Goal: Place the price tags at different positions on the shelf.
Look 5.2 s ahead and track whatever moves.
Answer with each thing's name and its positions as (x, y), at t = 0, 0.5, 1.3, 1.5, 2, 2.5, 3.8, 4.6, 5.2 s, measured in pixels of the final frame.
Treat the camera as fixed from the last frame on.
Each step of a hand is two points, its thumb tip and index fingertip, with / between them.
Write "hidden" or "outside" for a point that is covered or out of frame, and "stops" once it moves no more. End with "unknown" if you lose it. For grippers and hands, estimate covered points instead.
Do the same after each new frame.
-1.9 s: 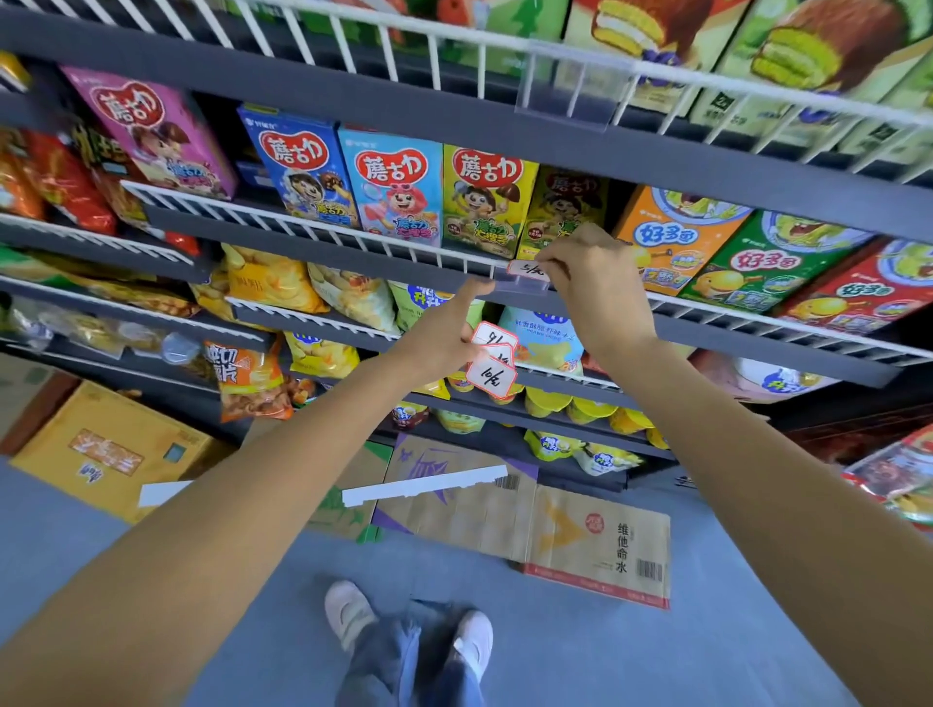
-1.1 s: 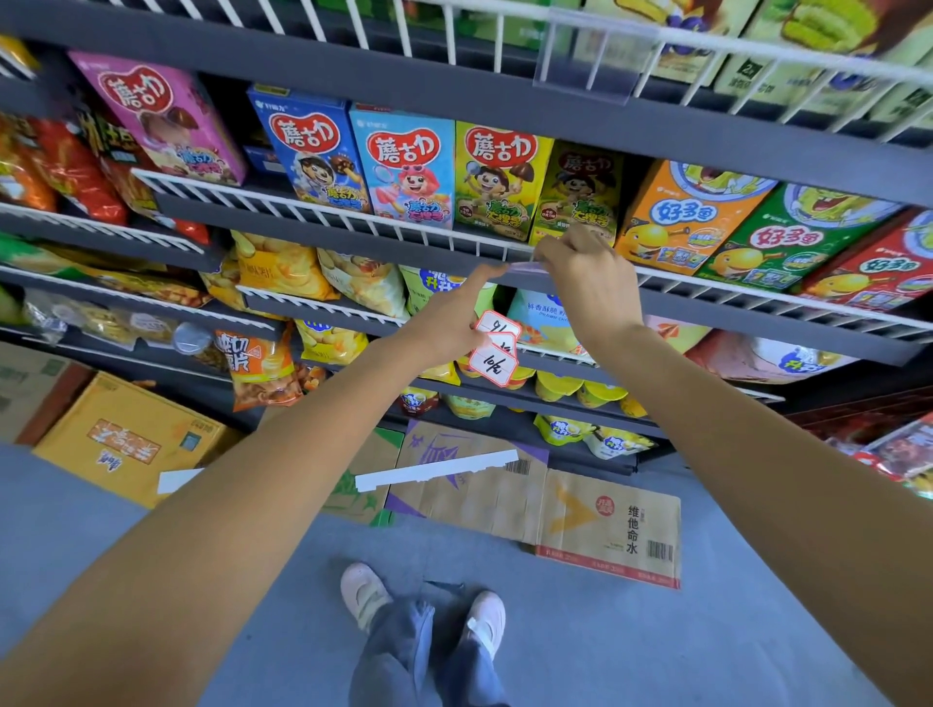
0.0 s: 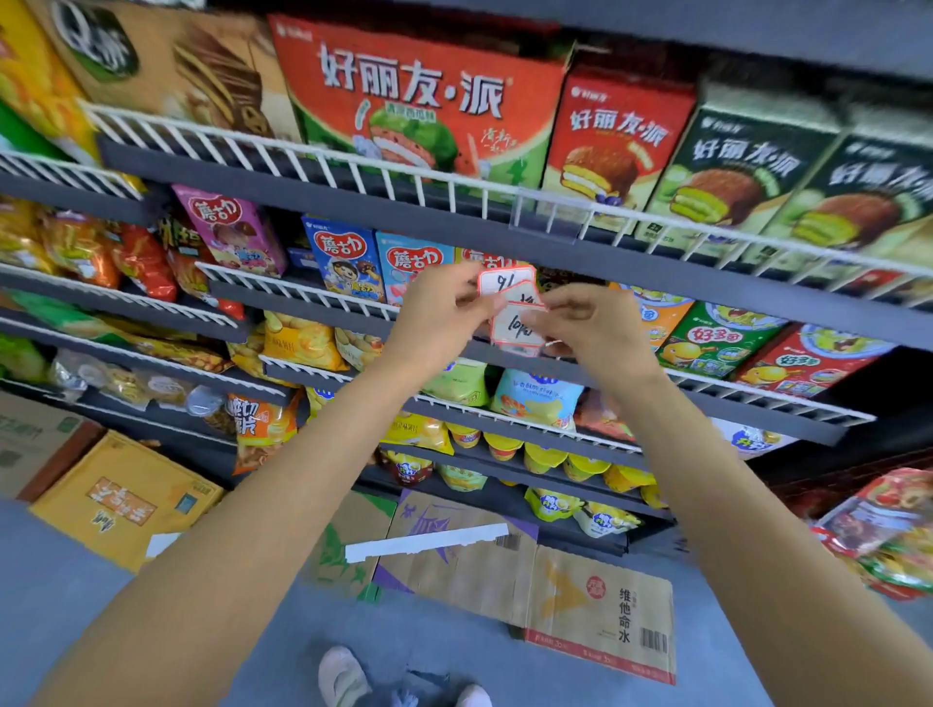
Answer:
red-bordered price tag (10): (518, 328) (616, 209) (625, 186) (611, 195) (542, 227) (583, 181) hidden hidden hidden
red-bordered price tag (10.9 per box): (523, 297) (536, 253) (541, 260) (531, 231) (581, 218) (613, 208) (550, 218) (544, 219) (536, 219)
red-bordered price tag (9): (506, 281) (531, 216) (537, 223) (517, 189) (507, 181) (523, 253) (499, 272) (498, 269) (499, 265)
left hand: (499, 299)/(500, 292) (526, 228)/(518, 215) (532, 241)/(531, 214) (512, 215)/(512, 199) (512, 191)/(516, 186) (528, 251)/(508, 199) (497, 266)/(513, 207) (502, 269)/(515, 209) (505, 264)/(519, 206)
right hand: (523, 318)/(527, 311) (635, 197)/(634, 193) (651, 183)/(639, 155) (636, 189)/(622, 134) (588, 209)/(595, 199) (635, 198)/(614, 170) (633, 219)/(575, 173) (603, 257)/(571, 198) (588, 247)/(544, 198)

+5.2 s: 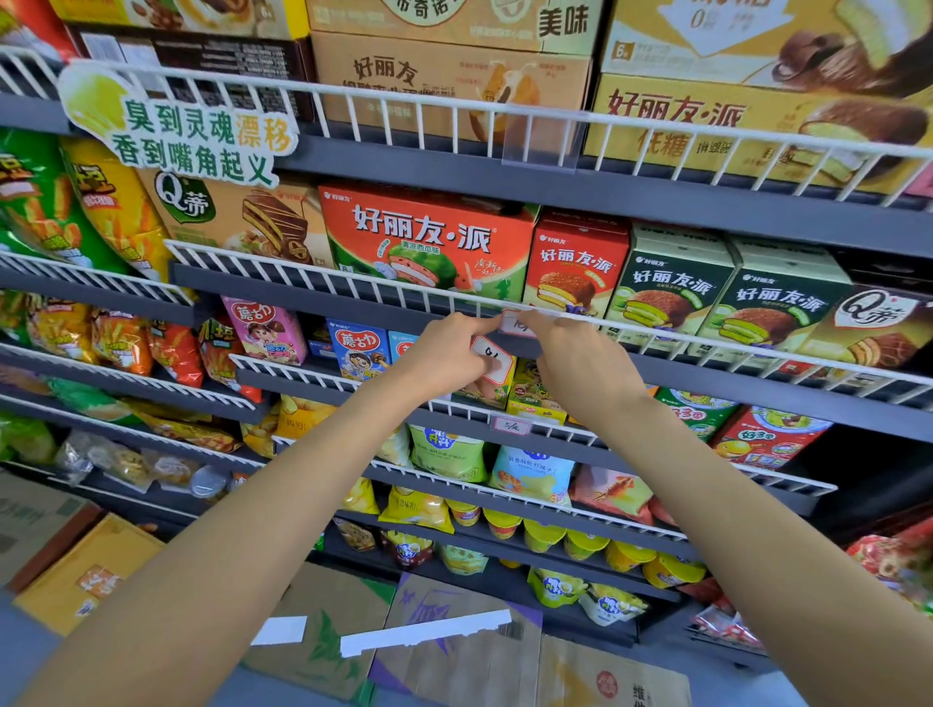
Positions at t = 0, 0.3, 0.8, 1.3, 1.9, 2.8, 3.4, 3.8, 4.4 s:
left hand: (496, 358)/(506, 313) (487, 359)/(503, 312) (487, 358)/(500, 312) (498, 358)/(501, 305) (504, 363)/(501, 307) (490, 368)/(501, 315) (485, 362)/(499, 312) (484, 360)/(500, 312) (476, 358)/(501, 311)
right hand: (561, 345)/(525, 307) (558, 334)/(504, 301) (582, 304)/(509, 290) (588, 336)/(540, 297) (562, 365)/(557, 321) (582, 350)/(557, 306) (598, 319)/(527, 296) (570, 311)/(528, 303) (553, 293)/(553, 296)

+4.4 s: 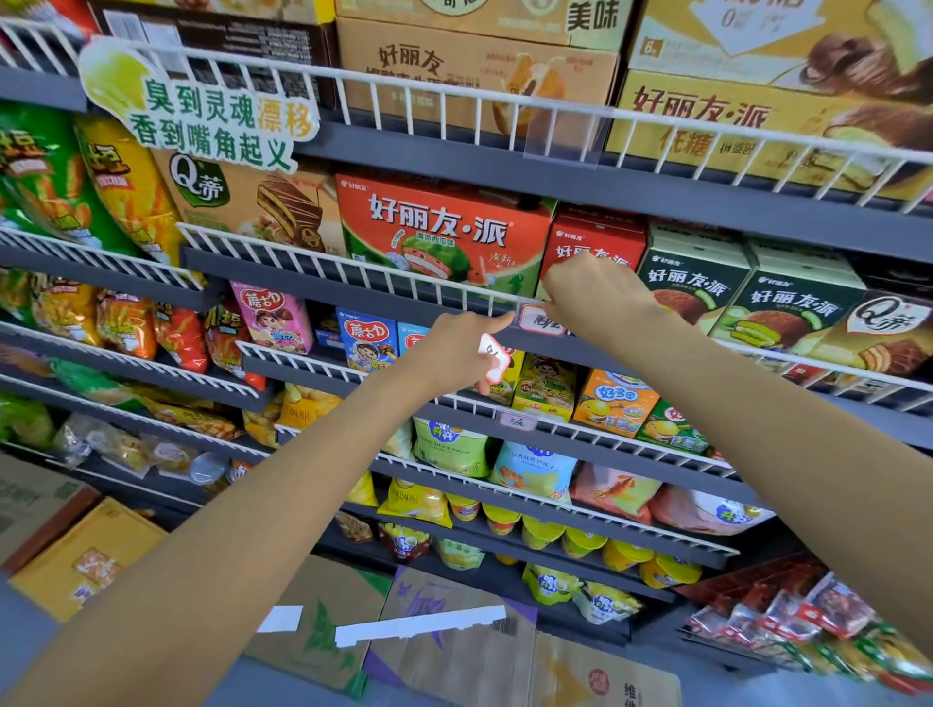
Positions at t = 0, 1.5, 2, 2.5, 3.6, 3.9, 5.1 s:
red-bordered price tag (10): hidden (623, 136) (614, 106) (573, 118) (564, 144) (572, 135) (572, 133)
red-bordered price tag (9): (494, 357) (546, 155) (542, 176) (505, 200) (524, 189) (522, 93) outside
left hand: (488, 352)/(514, 306) (541, 153)/(529, 100) (538, 171)/(526, 107) (499, 188)/(534, 109) (523, 177)/(535, 97) (522, 89)/(513, 79) outside
right hand: (567, 290)/(567, 293) (657, 82)/(629, 101) (635, 62)/(623, 82) (595, 67)/(583, 70) (627, 184)/(612, 159) (578, 70)/(563, 62) outside

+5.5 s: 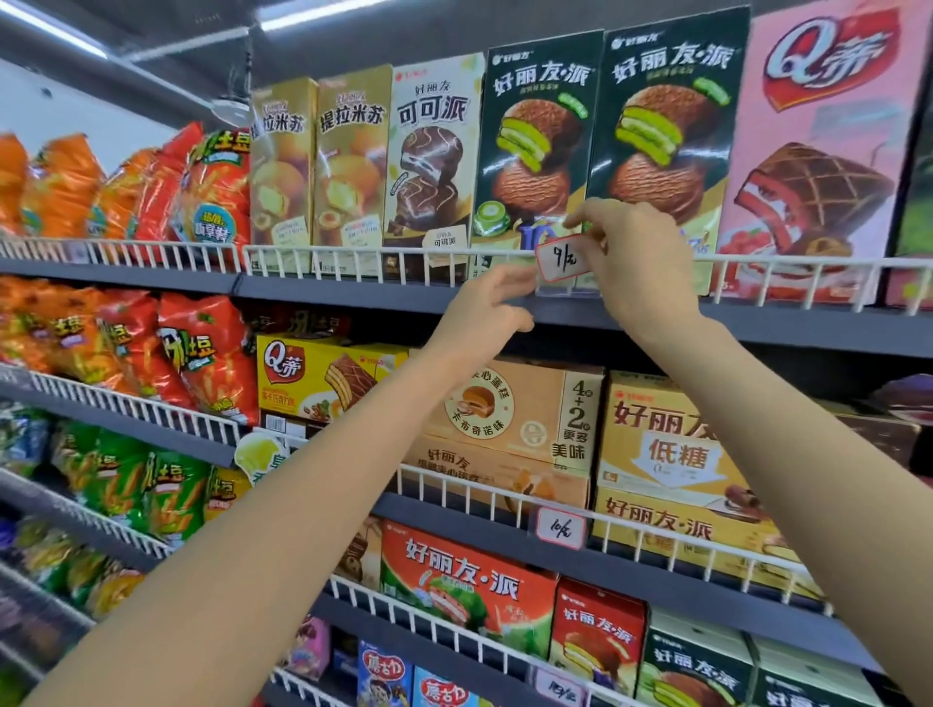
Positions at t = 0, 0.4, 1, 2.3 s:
left hand: (528, 325)/(539, 271) (528, 324)/(539, 270) (534, 320)/(541, 267) (538, 300)/(546, 262)
right hand: (582, 233)/(573, 218) (598, 236)/(595, 234) (607, 245)/(590, 234) (611, 263)/(597, 246)

